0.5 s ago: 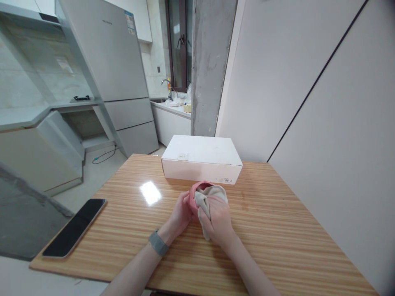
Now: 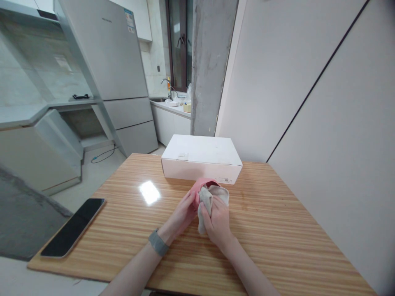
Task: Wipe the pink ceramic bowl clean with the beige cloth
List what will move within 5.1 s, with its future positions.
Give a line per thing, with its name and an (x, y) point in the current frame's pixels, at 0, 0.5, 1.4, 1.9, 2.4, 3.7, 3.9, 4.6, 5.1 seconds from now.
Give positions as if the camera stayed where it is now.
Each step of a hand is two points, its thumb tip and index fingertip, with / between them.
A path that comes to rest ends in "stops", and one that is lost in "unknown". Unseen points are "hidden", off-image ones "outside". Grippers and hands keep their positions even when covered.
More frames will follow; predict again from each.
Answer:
pink ceramic bowl: (202, 192) (199, 196) (203, 191) hidden hidden (206, 197) (206, 197) (202, 193) (203, 201)
beige cloth: (210, 202) (207, 204) (210, 202) (209, 203) (207, 202) (205, 210) (205, 210) (203, 213) (202, 215)
right hand: (203, 204)/(198, 202) (198, 214)/(195, 216) (204, 202)/(200, 202) (200, 207)/(202, 215) (203, 207)/(204, 213) (203, 213)/(203, 220) (203, 213)/(204, 220) unknown

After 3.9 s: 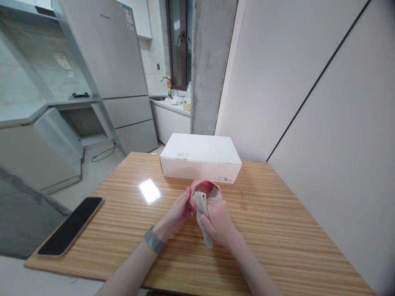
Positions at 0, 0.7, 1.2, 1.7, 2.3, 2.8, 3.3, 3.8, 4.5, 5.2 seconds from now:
pink ceramic bowl: (204, 196) (200, 192) (201, 200) (200, 204) (202, 196) (203, 196) (199, 203) (198, 201) (199, 202) (197, 194)
beige cloth: (203, 209) (201, 212) (200, 214) (204, 219) (211, 210) (201, 212) (203, 216) (238, 190) (219, 187) (215, 187)
left hand: (191, 189)/(202, 195) (192, 191)/(201, 191) (188, 187)/(201, 192) (191, 186)/(205, 195) (198, 195)/(206, 196) (192, 189)/(201, 193) (190, 186)/(202, 195) (185, 184)/(200, 187) (187, 186)/(202, 188) (184, 183)/(196, 181)

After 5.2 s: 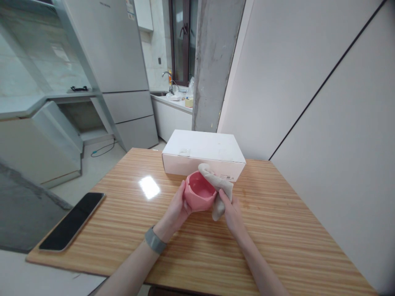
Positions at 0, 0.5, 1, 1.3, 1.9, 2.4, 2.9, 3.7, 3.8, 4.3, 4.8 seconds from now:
left hand: (188, 181)/(200, 179) (192, 187)/(204, 183) (195, 189)/(198, 178) (195, 188)/(196, 178) (205, 202)/(198, 176) (204, 205)/(195, 177) (202, 198)/(188, 174) (202, 197)/(185, 175) (203, 198)/(187, 174) (208, 209)/(195, 176) (205, 199)/(184, 174)
right hand: (219, 188)/(212, 189) (225, 187)/(219, 186) (224, 187)/(220, 184) (223, 188)/(218, 184) (226, 187)/(221, 185) (223, 187)/(218, 182) (220, 188)/(215, 184) (218, 190)/(212, 182) (219, 190)/(213, 182) (224, 187)/(217, 183) (217, 192)/(209, 187)

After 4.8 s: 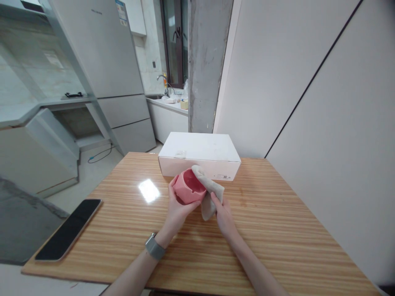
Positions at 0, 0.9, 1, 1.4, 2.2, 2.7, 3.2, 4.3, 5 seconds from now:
pink ceramic bowl: (190, 187) (196, 192) (193, 190) (200, 191) (192, 189) (203, 200) (193, 190) (198, 191) (203, 194)
beige cloth: (211, 187) (216, 186) (213, 188) (219, 184) (212, 186) (219, 186) (211, 187) (218, 186) (222, 187)
left hand: (201, 199)/(179, 176) (202, 203)/(187, 175) (201, 201)/(183, 174) (195, 196)/(187, 177) (198, 199)/(181, 180) (204, 209)/(196, 181) (201, 202)/(183, 177) (206, 208)/(187, 176) (204, 210)/(192, 177)
right hand: (211, 191)/(205, 187) (216, 188)/(210, 183) (213, 190)/(208, 184) (219, 187)/(214, 182) (213, 191)/(208, 184) (219, 188)/(212, 185) (212, 192)/(207, 185) (218, 190)/(212, 183) (223, 187)/(217, 184)

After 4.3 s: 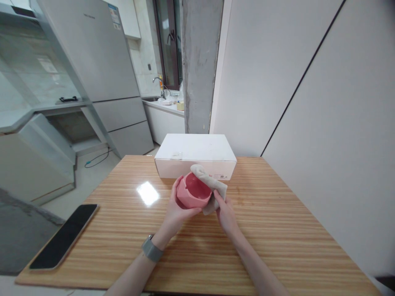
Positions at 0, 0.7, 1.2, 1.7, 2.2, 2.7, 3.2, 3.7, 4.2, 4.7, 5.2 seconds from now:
left hand: (202, 207)/(183, 177) (200, 210)/(188, 177) (202, 208)/(185, 179) (195, 202)/(185, 179) (201, 211)/(188, 178) (198, 204)/(182, 176) (201, 211)/(186, 178) (202, 208)/(185, 178) (200, 207)/(186, 176) (204, 216)/(190, 181) (202, 205)/(181, 177)
right hand: (214, 189)/(208, 183) (219, 186)/(213, 184) (218, 186)/(211, 181) (219, 186)/(212, 182) (220, 186)/(212, 182) (217, 187)/(209, 183) (223, 183)/(215, 177) (219, 185)/(210, 181) (223, 183)/(215, 180) (220, 184)/(212, 182) (216, 186)/(207, 183)

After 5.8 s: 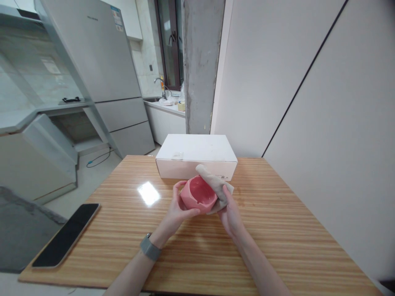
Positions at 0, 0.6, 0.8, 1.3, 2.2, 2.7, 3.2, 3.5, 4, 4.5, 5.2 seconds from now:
pink ceramic bowl: (198, 195) (196, 194) (191, 191) (196, 194) (192, 192) (196, 193) (197, 195) (193, 191) (195, 197) (196, 198) (195, 191)
left hand: (201, 210)/(188, 180) (202, 210)/(187, 178) (199, 203)/(182, 176) (197, 206)/(187, 179) (203, 205)/(182, 178) (199, 204)/(186, 179) (205, 210)/(190, 179) (202, 205)/(180, 176) (180, 191)/(194, 185) (183, 189)/(196, 187) (180, 187)/(191, 181)
right hand: (222, 185)/(214, 181) (222, 185)/(212, 182) (219, 187)/(209, 184) (222, 186)/(210, 183) (217, 189)/(208, 184) (221, 187)/(212, 184) (220, 186)/(212, 184) (217, 190)/(208, 186) (231, 182)/(219, 177) (222, 187)/(212, 182) (223, 189)/(216, 183)

